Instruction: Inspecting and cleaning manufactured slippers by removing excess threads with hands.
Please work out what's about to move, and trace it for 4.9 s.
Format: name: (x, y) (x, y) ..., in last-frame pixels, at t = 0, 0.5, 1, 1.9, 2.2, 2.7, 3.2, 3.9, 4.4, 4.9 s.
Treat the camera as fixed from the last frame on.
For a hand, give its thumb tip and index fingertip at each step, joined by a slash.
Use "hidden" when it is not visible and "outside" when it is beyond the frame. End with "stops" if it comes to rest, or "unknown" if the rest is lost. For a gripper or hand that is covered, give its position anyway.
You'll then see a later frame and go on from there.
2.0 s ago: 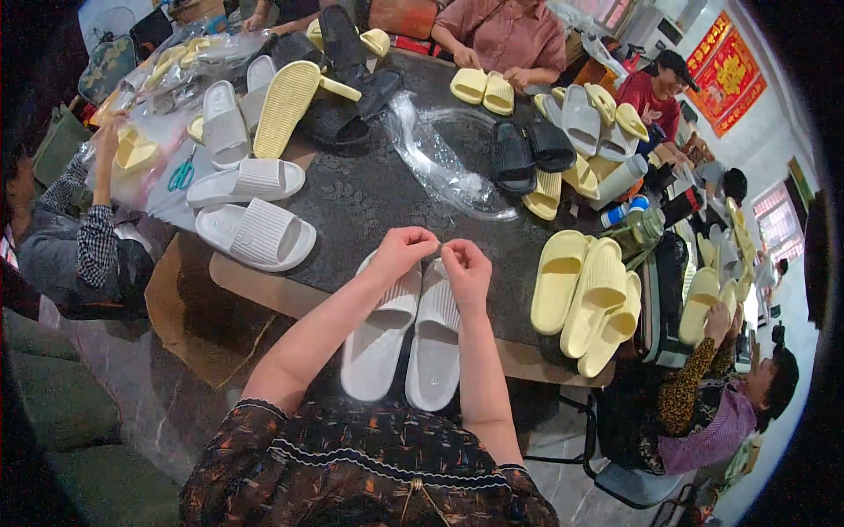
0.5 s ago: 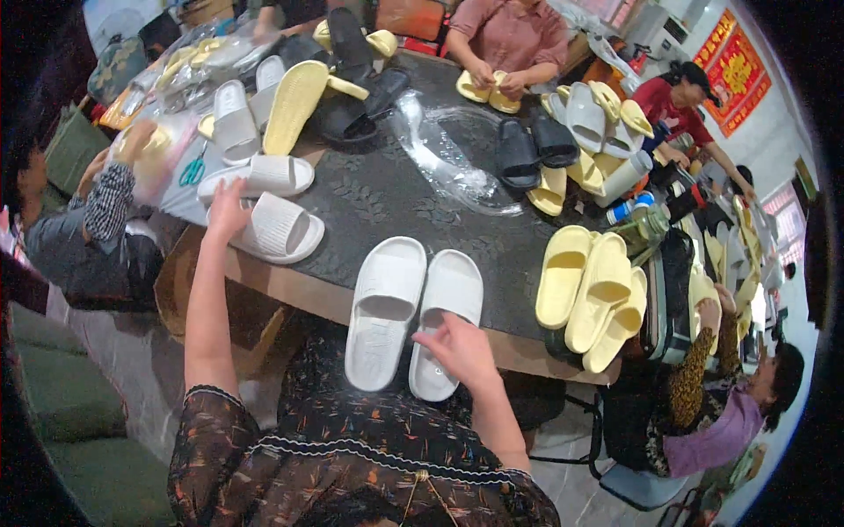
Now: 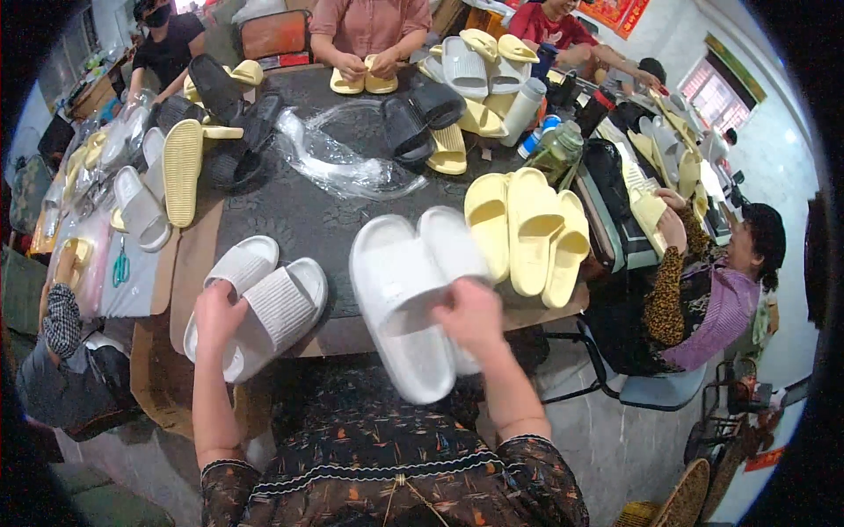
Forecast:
pair of light grey slippers: (419, 296) (571, 194) (574, 203) stops
pair of light grey slippers: (257, 306) (324, 299) (323, 302) (361, 317) (363, 323) (361, 330) stops
left hand: (242, 297)/(230, 296) (322, 290)/(300, 290) (326, 288)/(307, 290) (354, 262)/(360, 255) (346, 242)/(348, 239) (337, 236)/(338, 231) (346, 239)/(346, 236) (353, 242)/(354, 242) stops
right hand: (435, 304)/(452, 298) (585, 196)/(599, 202) (364, 331)/(379, 281) (418, 309)/(406, 269) (412, 318)/(405, 276) (368, 253)/(373, 248) (365, 241)/(366, 240) (365, 245)/(366, 245) stops

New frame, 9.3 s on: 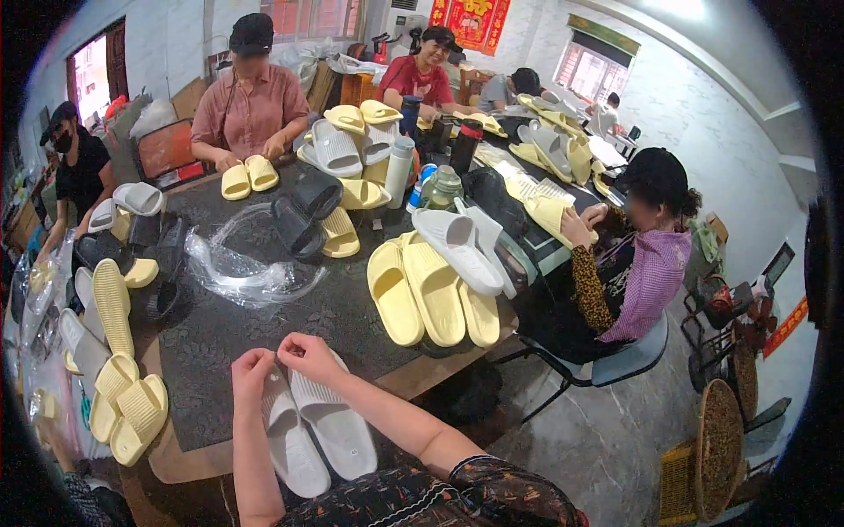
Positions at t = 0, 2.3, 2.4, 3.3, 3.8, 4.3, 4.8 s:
pair of light grey slippers: (315, 422) (310, 412) (311, 409) (465, 217) (444, 230) stops
pair of yellow slippers: (129, 407) (147, 410) (154, 408) (241, 427) (276, 402) (273, 409) (282, 404)
left hand: (271, 357)/(273, 355) (151, 401)/(142, 412) (160, 400)/(150, 412) (238, 435)/(213, 420) (287, 422)/(250, 389) (248, 425)/(238, 408) (261, 407)/(239, 379)
right hand: (281, 354)/(284, 356) (303, 426)/(324, 412) (301, 421)/(322, 409) (470, 210)/(486, 212) (457, 235)/(470, 214) (365, 322)/(367, 313) (402, 329)/(404, 329)

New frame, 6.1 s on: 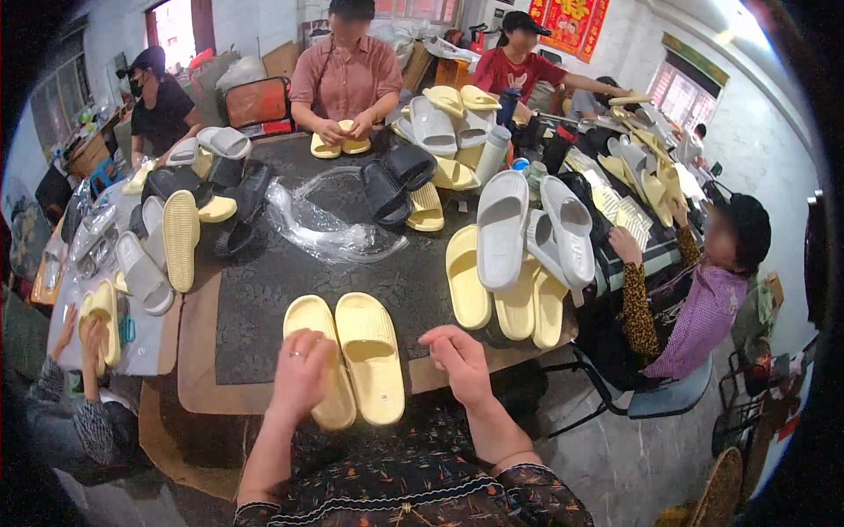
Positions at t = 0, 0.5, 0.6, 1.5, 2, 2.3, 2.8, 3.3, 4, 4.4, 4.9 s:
left hand: (324, 363)/(331, 346) (320, 366)/(323, 354) (320, 366)/(322, 356) (319, 325)/(319, 324) (322, 327)/(321, 328) (326, 326)/(325, 324) (329, 328)/(328, 327) (333, 326)/(331, 325) stops
right hand: (434, 342)/(422, 337) (348, 342)/(347, 335) (347, 344)/(347, 337) (342, 321)/(345, 319) (339, 327)/(341, 326) (338, 324)/(338, 322) (342, 323)/(343, 322) (345, 322)/(344, 321) (350, 318)/(349, 318) (348, 316)/(348, 315) (355, 313)/(354, 311)

